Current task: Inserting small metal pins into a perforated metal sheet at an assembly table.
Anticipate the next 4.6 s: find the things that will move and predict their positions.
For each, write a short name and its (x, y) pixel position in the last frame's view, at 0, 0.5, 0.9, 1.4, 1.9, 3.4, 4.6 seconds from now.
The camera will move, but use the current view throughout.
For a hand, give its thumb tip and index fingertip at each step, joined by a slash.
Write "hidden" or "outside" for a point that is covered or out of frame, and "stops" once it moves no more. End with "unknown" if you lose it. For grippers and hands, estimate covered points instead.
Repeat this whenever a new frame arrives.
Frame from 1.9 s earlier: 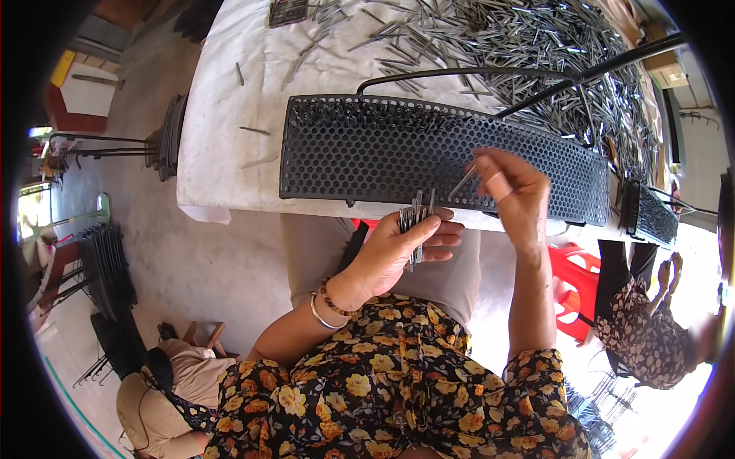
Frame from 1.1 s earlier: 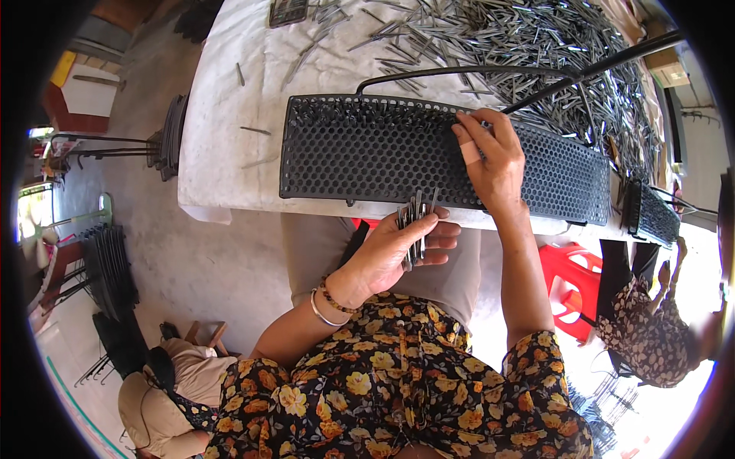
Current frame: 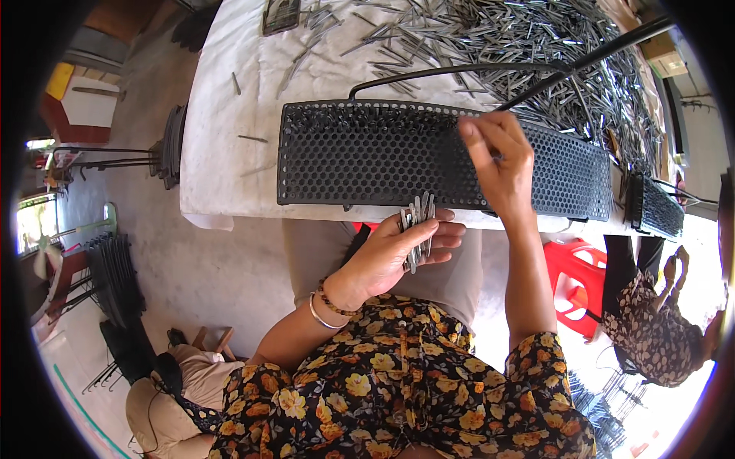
small metal pin: hidden (459, 181) (475, 104) hidden hidden hidden hidden
left hand: (432, 221)/(449, 219) (444, 218)/(459, 217) (445, 224)/(457, 227) (442, 221)/(457, 223) (450, 224)/(462, 226) (432, 215)/(448, 223) (423, 216)/(441, 212)
right hand: (468, 128)/(474, 117) (479, 156)/(472, 153) (478, 112)/(483, 104) (471, 121)/(478, 112) (467, 166)/(464, 166) (467, 125)/(471, 116) (424, 194)/(424, 194)

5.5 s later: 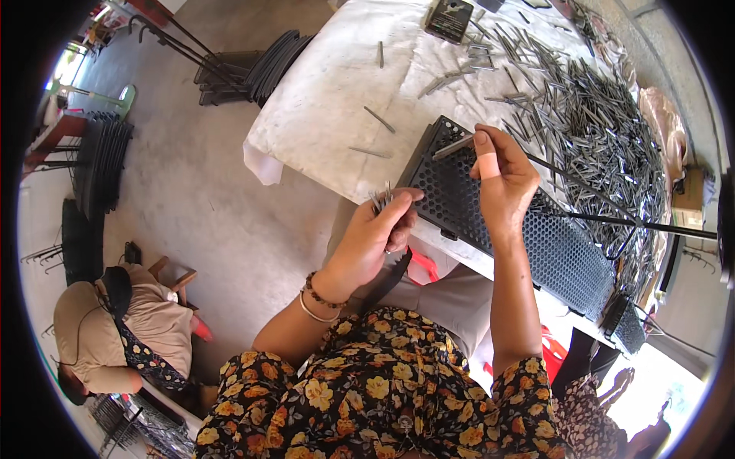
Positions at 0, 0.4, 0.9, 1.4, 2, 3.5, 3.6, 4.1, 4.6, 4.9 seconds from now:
bundle of small metal pins: (385, 210) (393, 207) (382, 224) (388, 221) (409, 244) (406, 230) (412, 228) (414, 254) (419, 238) (424, 237)
small metal pin: hidden (442, 178) (454, 143) hidden hidden hidden hidden hidden hidden hidden
left hand: (407, 198)/(422, 202) (420, 195)/(432, 203) (403, 212)/(415, 222) (411, 211)/(422, 220) (422, 232)/(434, 231) (431, 222)/(445, 227) (435, 222)/(448, 225) (425, 244)/(444, 242) (434, 228)/(451, 230) (444, 236)/(459, 243)
right hand: (479, 137)/(477, 132) (470, 155)/(464, 150) (470, 141)/(474, 133) (447, 173)/(450, 163) (465, 147)/(469, 135) (457, 173)/(461, 159) (442, 202)/(439, 189) (483, 158)/(487, 147) (467, 172)/(471, 159) (468, 190)/(463, 184)

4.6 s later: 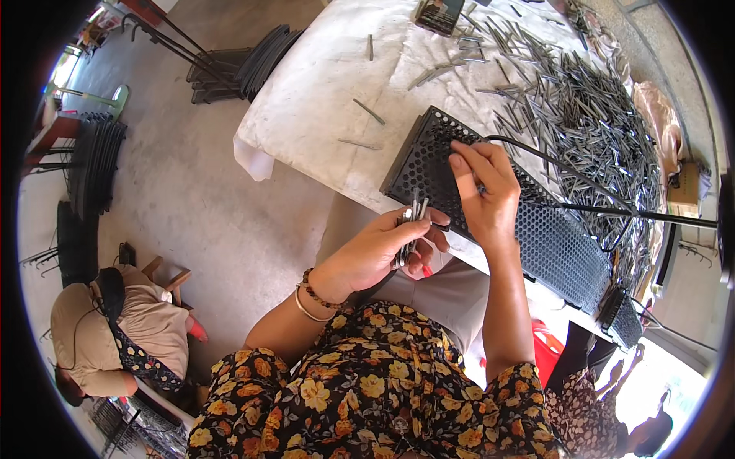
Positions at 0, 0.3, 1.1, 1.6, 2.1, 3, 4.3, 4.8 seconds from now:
bundle of small metal pins: (409, 229) (414, 229) (404, 228) (409, 235) (417, 238) (422, 236) (411, 249) (396, 245)
left hand: (424, 219)/(441, 221) (434, 227)/(450, 233) (420, 221)/(433, 222) (421, 223)/(440, 229) (434, 223)/(453, 232) (440, 219)/(459, 228) (437, 231)/(453, 238) (398, 258)/(423, 232)
right hand: (456, 161)/(460, 148) (457, 179)/(452, 173) (477, 160)/(484, 150) (475, 160)/(480, 148) (468, 161)/(471, 147) (498, 164)/(500, 154) (497, 167)/(503, 162) (493, 172)/(502, 166)

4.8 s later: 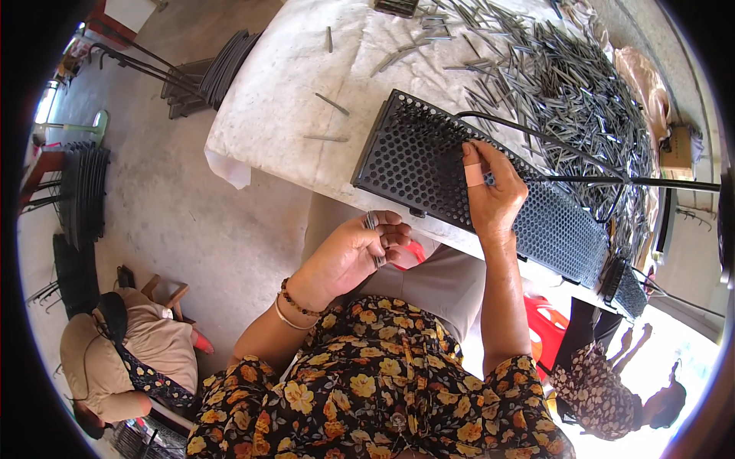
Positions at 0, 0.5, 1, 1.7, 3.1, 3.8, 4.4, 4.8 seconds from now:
bundle of small metal pins: (374, 238) (381, 238) (421, 228) (438, 228) (451, 239) hidden hidden hidden
light grey metal pin: (326, 138) (326, 138) (326, 138) (326, 138) (326, 138) (326, 138) (326, 104) hidden
left hand: (377, 251)/(401, 221) (390, 246)/(411, 226) (432, 219)/(453, 228) (454, 222)/(464, 233) (458, 244)/(461, 253) (391, 170)/(396, 146) (331, 110)/(325, 90) (385, 80)/(384, 68)
right hand: (469, 151)/(478, 143) (464, 150)/(470, 142) (467, 153)/(475, 146) (517, 193)/(509, 187) (466, 229)/(461, 222) (502, 174)/(505, 163) (484, 165)/(486, 154) (472, 164)/(479, 152)

